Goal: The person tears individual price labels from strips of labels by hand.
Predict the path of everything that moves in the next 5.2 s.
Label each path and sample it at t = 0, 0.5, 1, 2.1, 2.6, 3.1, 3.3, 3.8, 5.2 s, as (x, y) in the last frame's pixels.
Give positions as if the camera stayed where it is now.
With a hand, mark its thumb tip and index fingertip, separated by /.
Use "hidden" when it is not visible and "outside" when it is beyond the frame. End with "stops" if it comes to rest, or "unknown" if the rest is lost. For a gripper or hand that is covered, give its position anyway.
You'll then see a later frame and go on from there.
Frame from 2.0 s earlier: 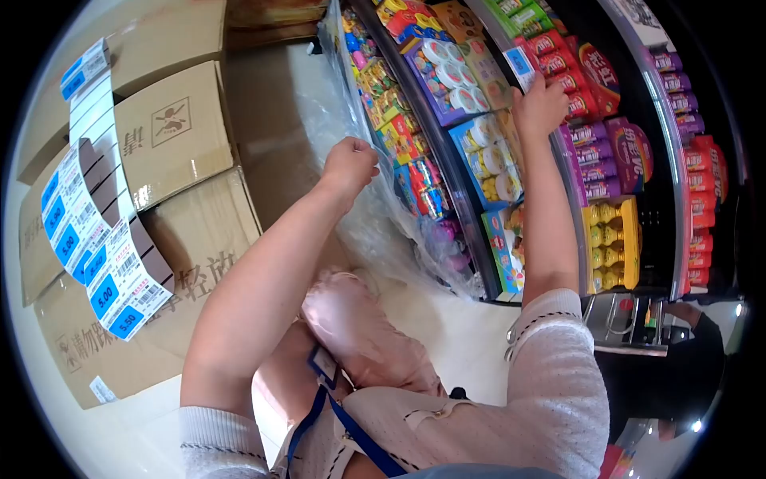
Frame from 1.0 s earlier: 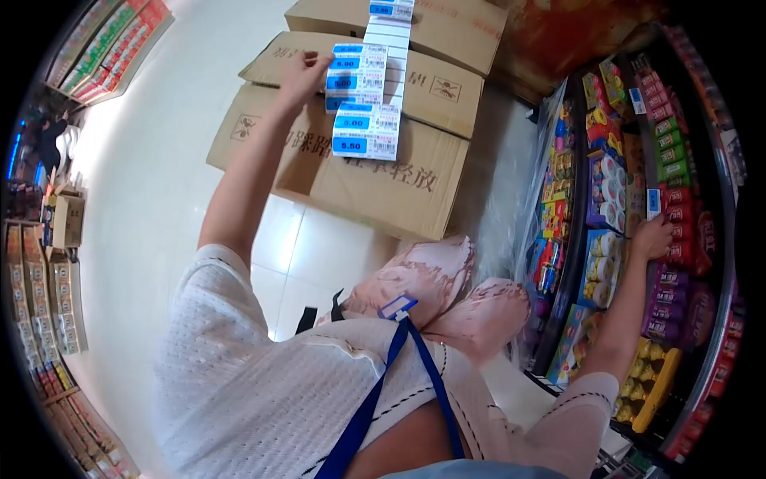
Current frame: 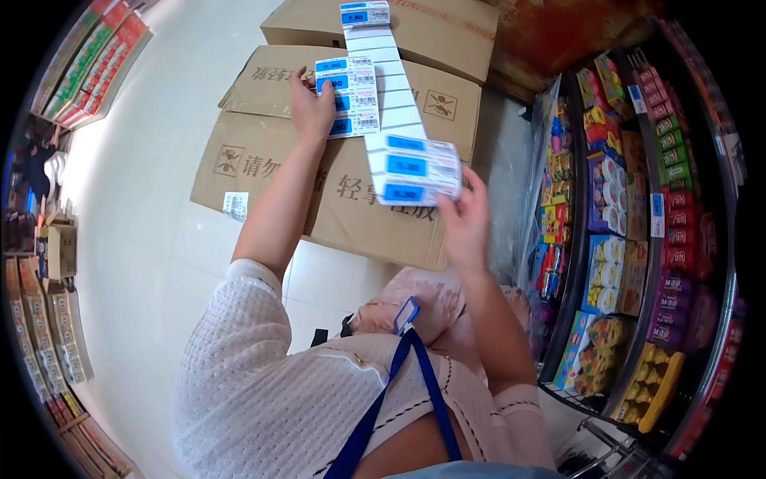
long strip of price labels: (397, 108) (445, 183) (453, 202) (487, 149) (465, 151) (437, 140) (430, 137) (456, 181) (463, 147)
left hand: (328, 82)/(304, 69) (322, 80)/(298, 64) (442, 81)/(436, 66) (461, 165)/(459, 133) (470, 207)/(495, 196) (472, 216)/(474, 209) (468, 213)/(469, 208) (471, 202)/(472, 189) (465, 166)/(474, 155)
right hand: (436, 196)/(458, 167) (482, 305)/(501, 275) (482, 333)/(499, 302) (502, 194)/(497, 192) (477, 212)/(476, 205) (478, 220)/(478, 218) (477, 218)/(478, 215) (474, 203)/(478, 197) (483, 187)/(483, 175)

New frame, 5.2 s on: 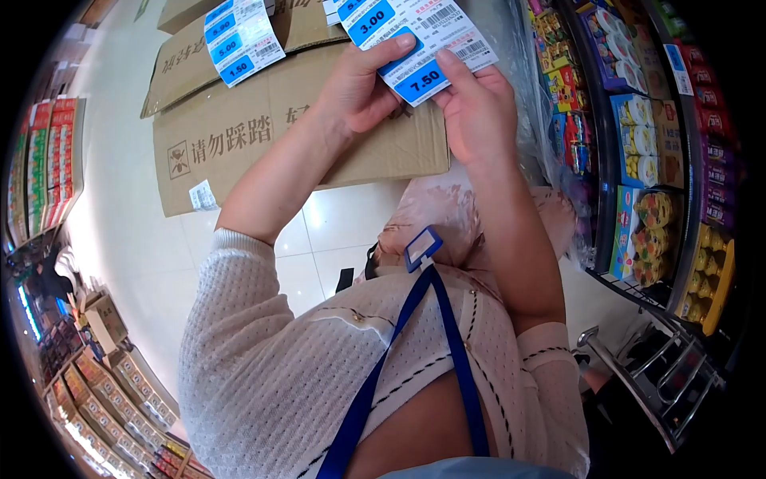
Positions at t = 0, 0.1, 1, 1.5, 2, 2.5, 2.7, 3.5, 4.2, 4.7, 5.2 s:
long strip of price labels: (407, 22) (406, 21) (393, 19) (391, 18) (439, 26) (440, 81) (440, 86) (447, 23) (389, 12) (377, 14) (392, 12)
left hand: (407, 36)/(420, 23) (407, 34)/(418, 21) (394, 29)/(401, 20) (385, 25)/(399, 16) (355, 16)/(321, 8) (433, 92)/(433, 70) (425, 87)/(426, 80) (383, 22)/(356, 6) (387, 24)/(403, 16) (382, 26)/(387, 14) (383, 23)/(397, 13)
right hand: (444, 52)/(439, 39) (440, 52)/(438, 38) (427, 42)/(424, 25) (425, 39)/(422, 22) (483, 40)/(480, 26) (461, 93)/(461, 83) (458, 91)/(457, 81) (489, 38)/(476, 14) (420, 39)/(412, 30) (402, 38)/(403, 29) (400, 45)/(410, 32)

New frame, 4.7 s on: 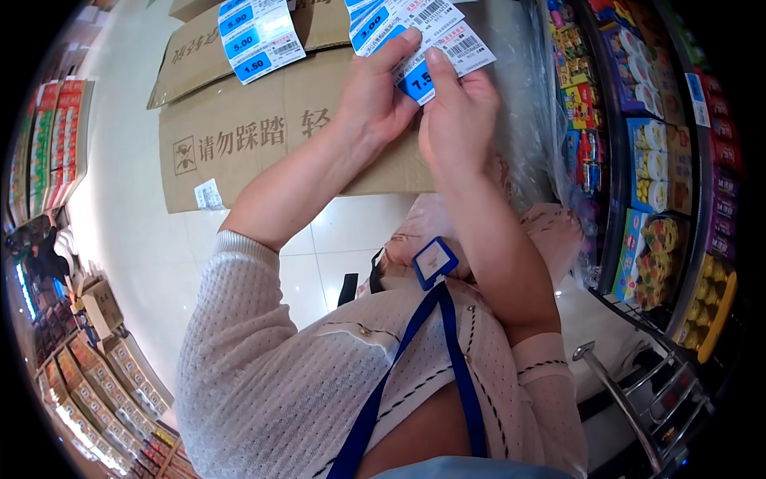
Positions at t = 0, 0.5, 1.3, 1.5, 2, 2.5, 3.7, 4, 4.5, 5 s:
long strip of price labels: (407, 19) (423, 19) (412, 22) (440, 27) (446, 25) (463, 77) (451, 65) (444, 60) (434, 34) (428, 24)
7.50 price label: hidden hidden (461, 60) (322, 68) (317, 79) stops
left hand: (412, 33)/(417, 19) (414, 30)/(428, 20) (420, 38)/(441, 38) (414, 53)/(441, 50) (432, 48)/(447, 52) (462, 78)/(474, 53) (445, 69)/(438, 58) (436, 66)/(434, 57) (395, 23)/(353, 3) (383, 16)/(414, 10)
right hand: (433, 48)/(433, 38) (430, 55)/(440, 41) (451, 47)/(471, 26) (315, 77)/(348, 39) (500, 39)/(489, 35) (479, 83)/(476, 73) (471, 72)/(465, 54) (468, 62)/(460, 54) (495, 25)/(472, 7) (469, 36)/(452, 13)

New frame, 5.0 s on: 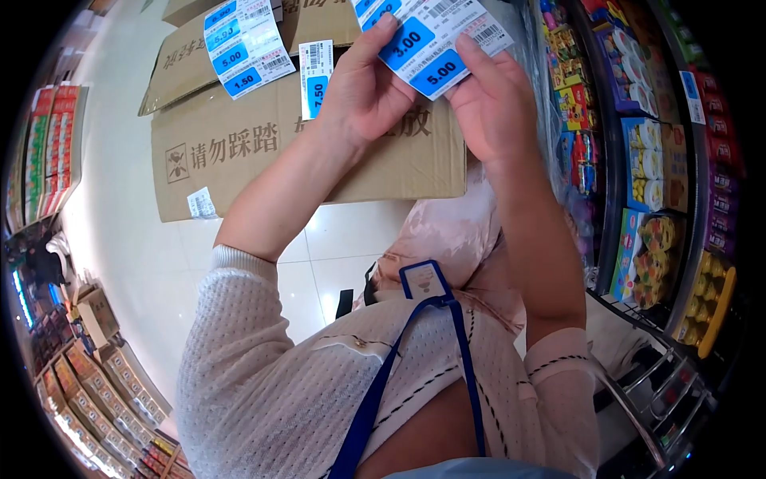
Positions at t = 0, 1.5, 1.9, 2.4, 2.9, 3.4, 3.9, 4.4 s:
long strip of price labels: (425, 26) (421, 28) (401, 30) (395, 27) (382, 19) (368, 1) outside outside
5.00 price label: hidden hidden hidden hidden (434, 24) (452, 13) (411, 52) (372, 85)
left hand: (380, 19)/(410, 13) (422, 43)/(405, 10) (400, 34)/(399, 18) (396, 29)/(405, 17) (387, 16)/(394, 9) (372, 16)/(380, 4) (324, 6)/outside (325, 7)/outside
right hand: (467, 39)/(450, 16) (448, 51)/(437, 36) (438, 37)/(427, 29) (432, 31)/(415, 26) (422, 40)/(416, 35) (436, 18)/(432, 12) (410, 53)/(422, 36) (373, 118)/(380, 94)

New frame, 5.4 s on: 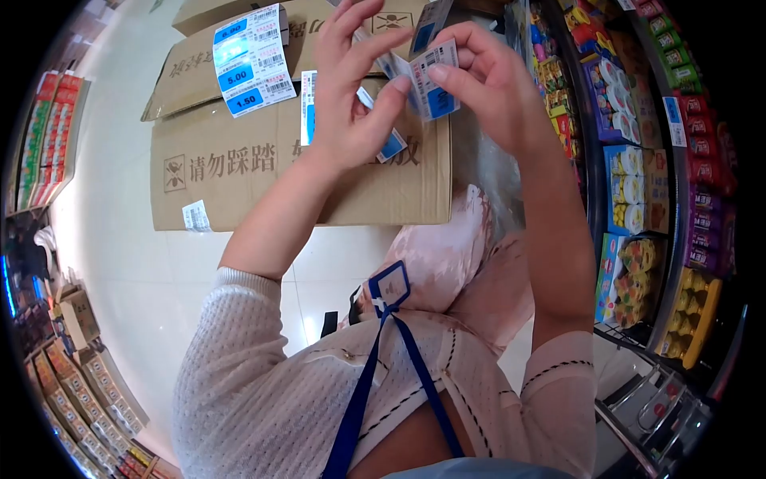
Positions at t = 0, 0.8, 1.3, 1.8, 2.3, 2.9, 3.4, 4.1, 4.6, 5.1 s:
long strip of price labels: (407, 69) (422, 79) (419, 76) (423, 77) (414, 37) (382, 42) (369, 40) (365, 40) (382, 31) (402, 61)
3.00 price label: hidden hidden hidden hidden hidden hidden (421, 77) (415, 77) (385, 149) (385, 149)
left hand: (411, 68)/(401, 28) (405, 79)/(398, 69) (410, 82)/(399, 62) (408, 86)/(403, 75) (379, 46)/(337, 28) (379, 46)/(393, 30) (380, 49)/(386, 34) (370, 44)/(374, 30) (359, 48)/(390, 42) (392, 61)/(391, 30)
right hand: (434, 73)/(428, 53) (428, 70)/(421, 64) (431, 64)/(424, 57) (433, 69)/(429, 61) (469, 38)/(452, 20) (423, 55)/(417, 40) (405, 63)/(407, 49) (393, 79)/(405, 61) (434, 60)/(450, 47) (438, 67)/(437, 50)

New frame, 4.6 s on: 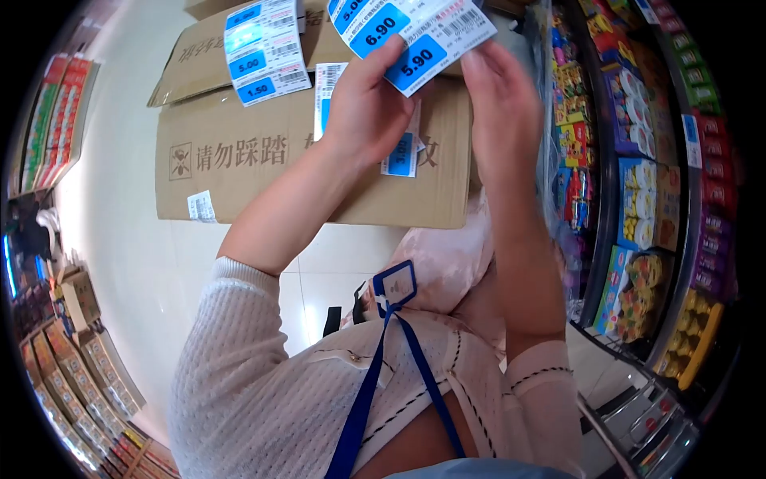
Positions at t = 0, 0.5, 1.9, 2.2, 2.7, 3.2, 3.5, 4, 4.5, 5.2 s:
long strip of price labels: (407, 24) (429, 57) (441, 64) (441, 68) (446, 71) (435, 41) (418, 35) (397, 36) (392, 35) (381, 40)
left hand: (382, 41)/(415, 36) (418, 57)/(421, 24) (431, 72)/(421, 58) (432, 76)/(421, 69) (433, 79)/(422, 68) (423, 40)/(401, 14) (376, 20)/(405, 19) (388, 33)/(402, 17) (372, 33)/(386, 21) (374, 33)/(389, 21)
right hand: (461, 59)/(478, 46) (466, 67)/(465, 49) (458, 67)/(448, 54) (452, 73)/(448, 65) (454, 70)/(445, 57) (470, 46)/(454, 28) (456, 39)/(437, 12) (453, 42)/(439, 23) (440, 40)/(432, 27) (427, 50)/(434, 33)

